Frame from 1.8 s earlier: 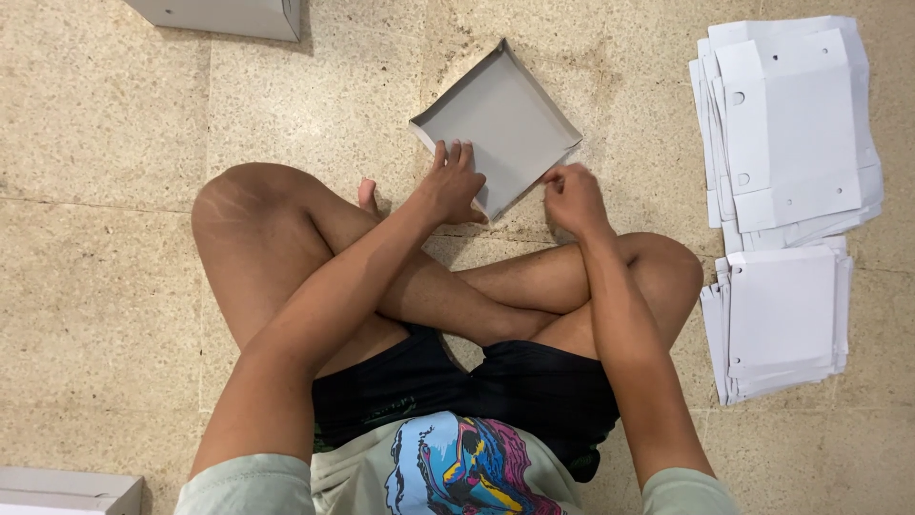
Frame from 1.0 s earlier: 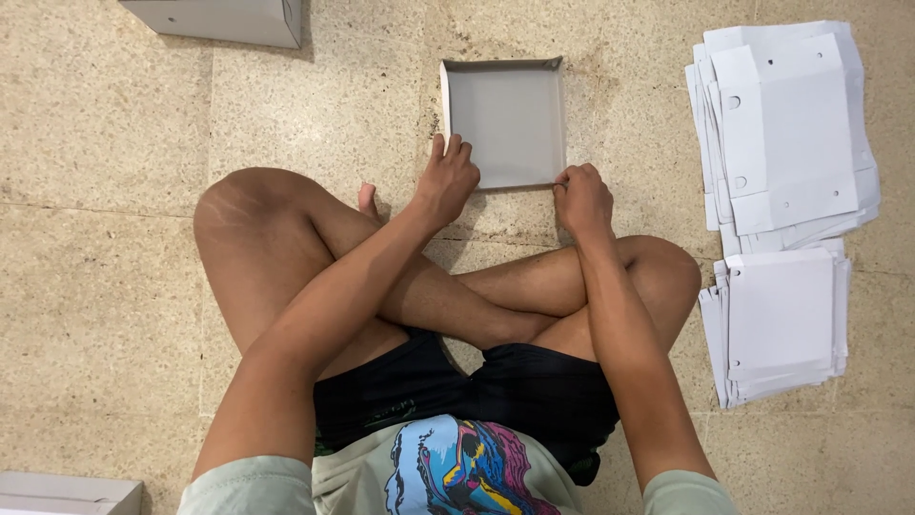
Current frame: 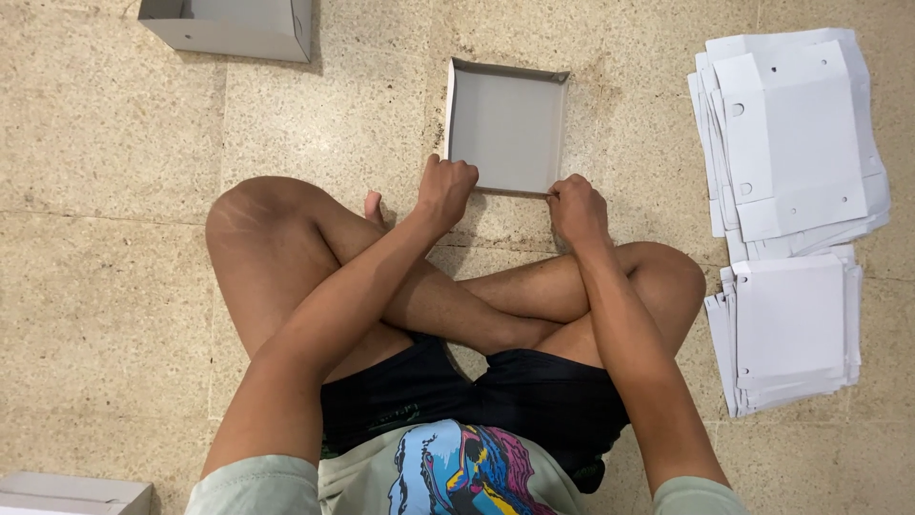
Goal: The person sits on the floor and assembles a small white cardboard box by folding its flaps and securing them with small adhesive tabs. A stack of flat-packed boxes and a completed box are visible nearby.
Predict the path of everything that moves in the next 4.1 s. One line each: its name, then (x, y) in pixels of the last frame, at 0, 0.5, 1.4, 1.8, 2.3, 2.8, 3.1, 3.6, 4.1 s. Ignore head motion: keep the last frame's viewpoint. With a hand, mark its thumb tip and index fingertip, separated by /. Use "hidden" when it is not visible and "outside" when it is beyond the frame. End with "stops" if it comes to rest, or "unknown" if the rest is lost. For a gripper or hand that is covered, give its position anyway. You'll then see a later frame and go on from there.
left hand: (450, 194)/(460, 190) (446, 187)/(454, 186) (449, 181)/(447, 173) (446, 178)/(445, 176) (441, 185)/(442, 184) (439, 185)/(443, 186) (438, 186)/(444, 162) (441, 176)/(442, 173) (450, 172)/(453, 158)
right hand: (551, 197)/(552, 199) (543, 200)/(543, 195) (533, 200)/(549, 170) (533, 201)/(543, 181) (537, 204)/(550, 176) (531, 202)/(546, 180) (538, 205)/(552, 168) (540, 204)/(536, 199) (542, 194)/(547, 180)

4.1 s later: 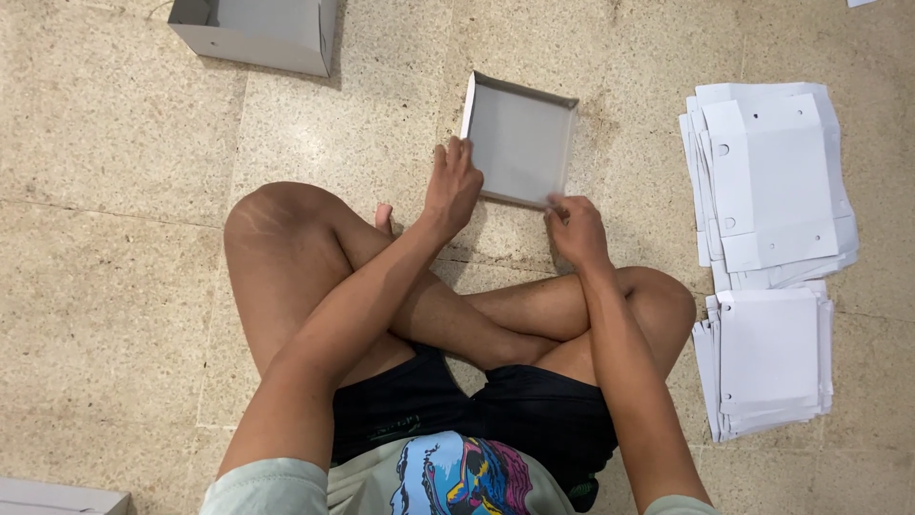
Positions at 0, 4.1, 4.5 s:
left hand: (461, 186)/(464, 173) (477, 208)/(480, 202) (475, 208)/(479, 201)

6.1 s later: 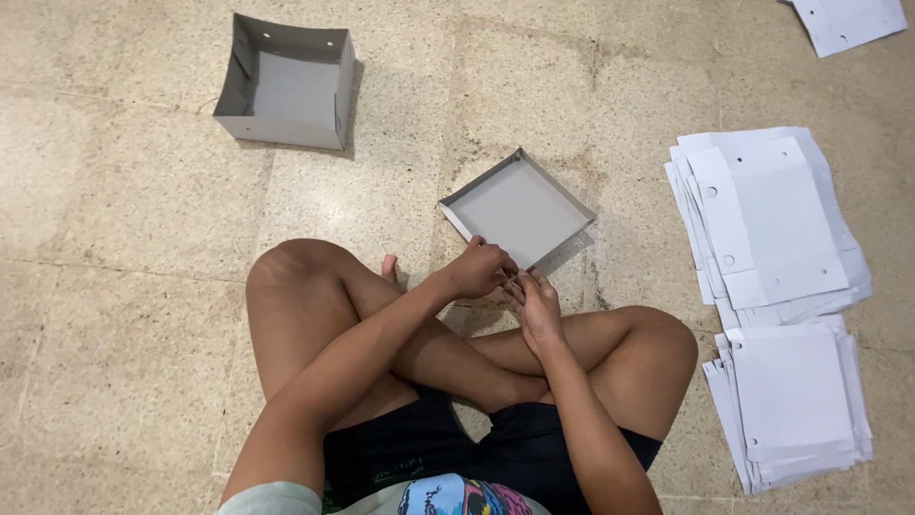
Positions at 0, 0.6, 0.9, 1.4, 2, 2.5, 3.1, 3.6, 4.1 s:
shallow white cardboard box lid with grey interior: (516, 212) (502, 213) (503, 214) (505, 212) (502, 209) (498, 209) stops
left hand: (506, 282)/(513, 278) (509, 276)/(515, 274) (511, 280)/(515, 274) (509, 275)/(516, 275) (512, 274)/(513, 273) (510, 278)/(511, 275) (512, 262)/(514, 268) stops
right hand: (518, 266)/(531, 267) (517, 277)/(514, 271) (517, 276)/(512, 275) (517, 276)/(514, 274) (518, 274)/(516, 275) (514, 275)/(512, 279) (520, 271)/(515, 274) stops

